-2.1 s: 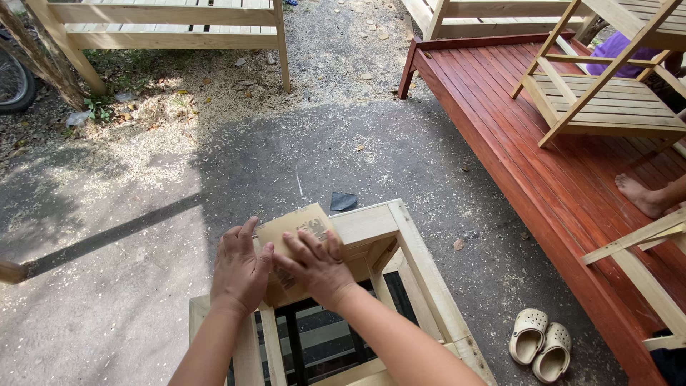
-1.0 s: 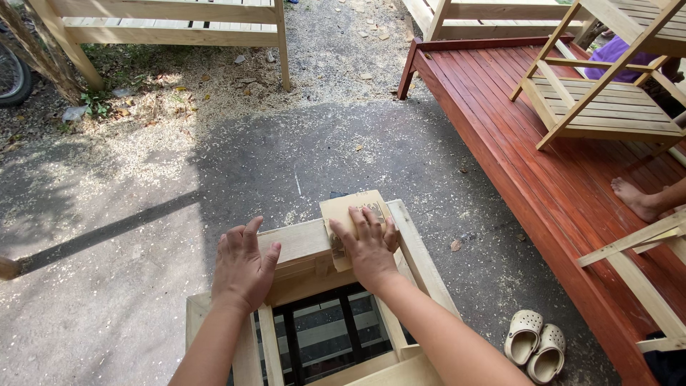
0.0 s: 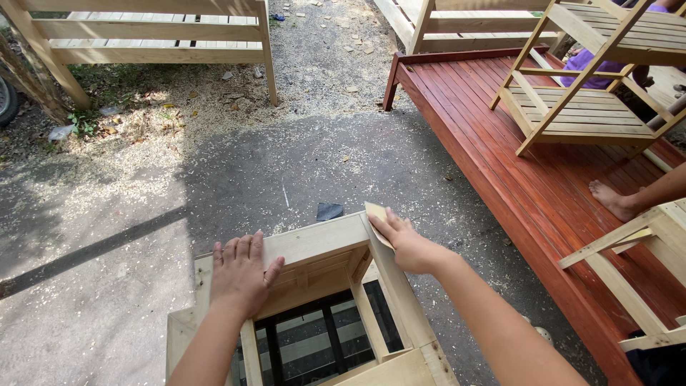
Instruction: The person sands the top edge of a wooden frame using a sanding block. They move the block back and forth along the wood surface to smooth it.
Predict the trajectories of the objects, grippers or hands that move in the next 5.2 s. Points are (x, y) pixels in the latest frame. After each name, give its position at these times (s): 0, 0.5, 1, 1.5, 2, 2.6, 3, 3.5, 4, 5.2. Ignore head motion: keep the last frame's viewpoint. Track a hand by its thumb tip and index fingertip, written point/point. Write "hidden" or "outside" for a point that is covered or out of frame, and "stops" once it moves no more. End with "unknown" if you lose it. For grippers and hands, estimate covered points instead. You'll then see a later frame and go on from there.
tan sandpaper sheet with black grit side: (379, 224) (384, 257) (388, 277) (405, 287) (400, 278) (399, 279) (425, 313) (428, 320) (435, 319) (399, 276)
left hand: (281, 260)/(255, 232) (326, 254)/(295, 222) (329, 255)/(297, 224) (335, 251)/(305, 220) (340, 252)/(313, 222) (334, 255)/(308, 223) stops
right hand: (409, 254)/(374, 218) (364, 281)/(372, 238) (380, 298)/(373, 248) (390, 295)/(383, 250) (388, 296)/(397, 250) (381, 254)/(385, 226) (377, 277)/(393, 244) (383, 292)/(401, 256) (382, 285)/(398, 256) (394, 283)/(406, 261)

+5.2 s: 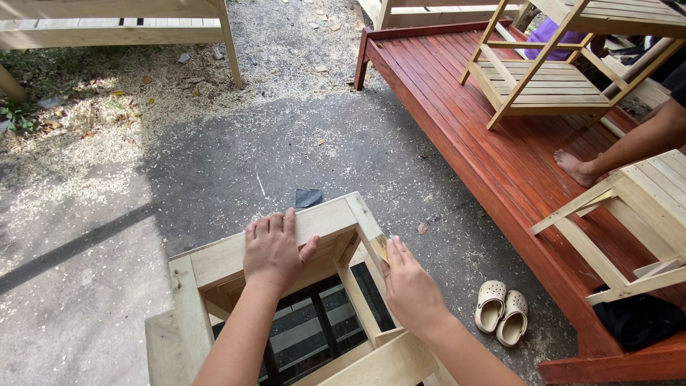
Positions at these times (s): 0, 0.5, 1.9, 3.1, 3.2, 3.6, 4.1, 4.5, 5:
tan sandpaper sheet with black grit side: (384, 255) (370, 233) (334, 214) (366, 216) (367, 224) (381, 235) (369, 234) (369, 231) (377, 235)
left hand: (315, 239)/(287, 210) (318, 237)/(290, 207) (282, 313)/(268, 306) (283, 304)/(280, 316) (283, 305)/(281, 318) (287, 303)/(284, 316) stops
right hand: (379, 263)/(389, 240) (384, 264)/(368, 233) (364, 237)/(322, 223) (388, 262)/(344, 250) (387, 266)/(346, 263) (396, 270)/(353, 272) (394, 278)/(353, 271) (397, 278)/(362, 267) (402, 278)/(359, 268)

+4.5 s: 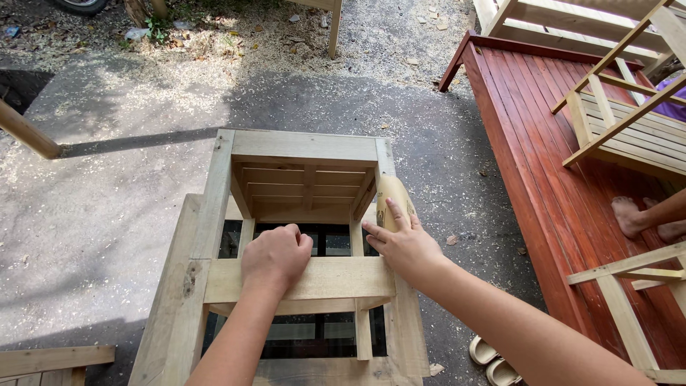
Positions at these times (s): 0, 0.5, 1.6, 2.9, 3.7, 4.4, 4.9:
tan sandpaper sheet with black grit side: (394, 207) (400, 212) (380, 189) (387, 202) (389, 199) (387, 192) (389, 205)
right hand: (404, 259)/(375, 238) (409, 261)/(372, 236) (373, 225)/(375, 199) (370, 212)/(379, 183) (367, 205)/(377, 176) (370, 209)/(380, 180) (368, 214)/(378, 185)

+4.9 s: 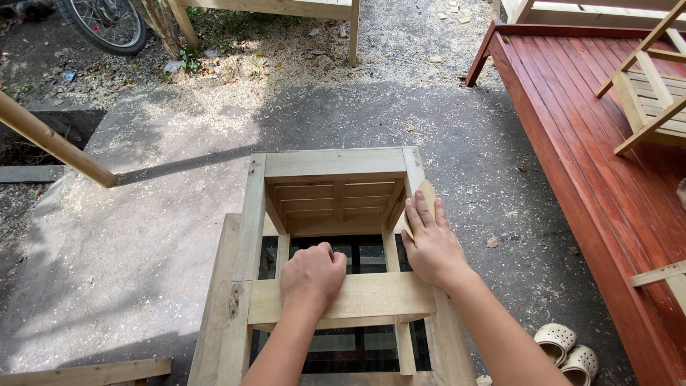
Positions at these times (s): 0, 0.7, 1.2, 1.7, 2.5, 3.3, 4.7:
tan sandpaper sheet with black grit side: (421, 210) (415, 183) (420, 200) (428, 215) (426, 207) (419, 203) (410, 183)
left hand: (336, 252)/(330, 261) (333, 252)/(329, 262) (335, 252)/(331, 263) (337, 255)/(334, 267) (337, 253)/(336, 279) (336, 275)/(335, 295) (328, 271)/(324, 286)
right hand: (400, 220)/(408, 190) (399, 208)/(407, 176) (402, 218)/(407, 189) (409, 233)/(412, 204) (405, 229)/(409, 198) (402, 229)/(408, 201) (392, 196)/(404, 168)

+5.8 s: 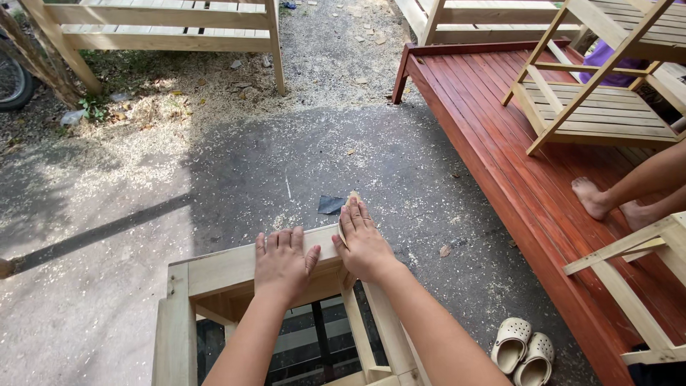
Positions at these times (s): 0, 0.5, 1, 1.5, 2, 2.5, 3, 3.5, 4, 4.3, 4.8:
tan sandpaper sheet with black grit side: (352, 216) (353, 210) (326, 235) (309, 245) (306, 247) (269, 221) (237, 230) (208, 285) (210, 271) (218, 285) (215, 266)
left hand: (318, 249)/(297, 229) (330, 256)/(300, 227) (230, 263)/(215, 244) (237, 258)/(225, 241) (236, 256)/(220, 239) (254, 261)/(214, 221) (231, 237)/(232, 222) (226, 294)/(218, 253) (240, 278)/(229, 244) (244, 289)/(240, 251) (240, 280)/(235, 244)
right hand: (336, 238)/(346, 208) (331, 234)/(344, 205) (289, 255)/(288, 226) (318, 262)/(290, 221) (313, 277)/(282, 231) (291, 237)/(275, 220) (263, 225)/(255, 220) (293, 237)/(292, 223) (282, 247)/(293, 235) (288, 246)/(301, 240) (291, 245)/(304, 240)

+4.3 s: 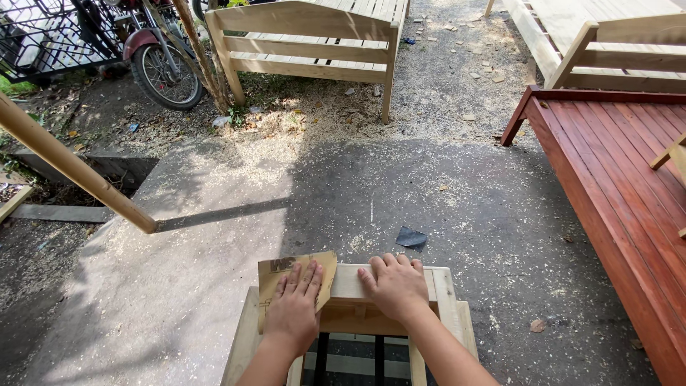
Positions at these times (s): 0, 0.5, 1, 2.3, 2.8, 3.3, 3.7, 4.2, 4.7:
tan sandpaper sheet with black grit side: (295, 287) (296, 269) (282, 283) (268, 304) (266, 308) (281, 286) (296, 283) (328, 292) (313, 289)
left hand: (315, 299)/(320, 262) (313, 290)/(317, 255) (300, 298)/(297, 259) (299, 314)/(290, 271) (307, 310)/(290, 275) (328, 280)/(306, 246) (338, 281)/(311, 255) (342, 303)/(335, 264) (326, 304)/(319, 259)
right hand: (364, 270)/(377, 268) (367, 270)/(380, 268) (358, 260)/(372, 273) (362, 260)/(371, 273) (362, 262)/(372, 273) (359, 262)/(371, 276) (377, 265)/(387, 273) (374, 265)/(384, 270) (376, 257)/(382, 263)

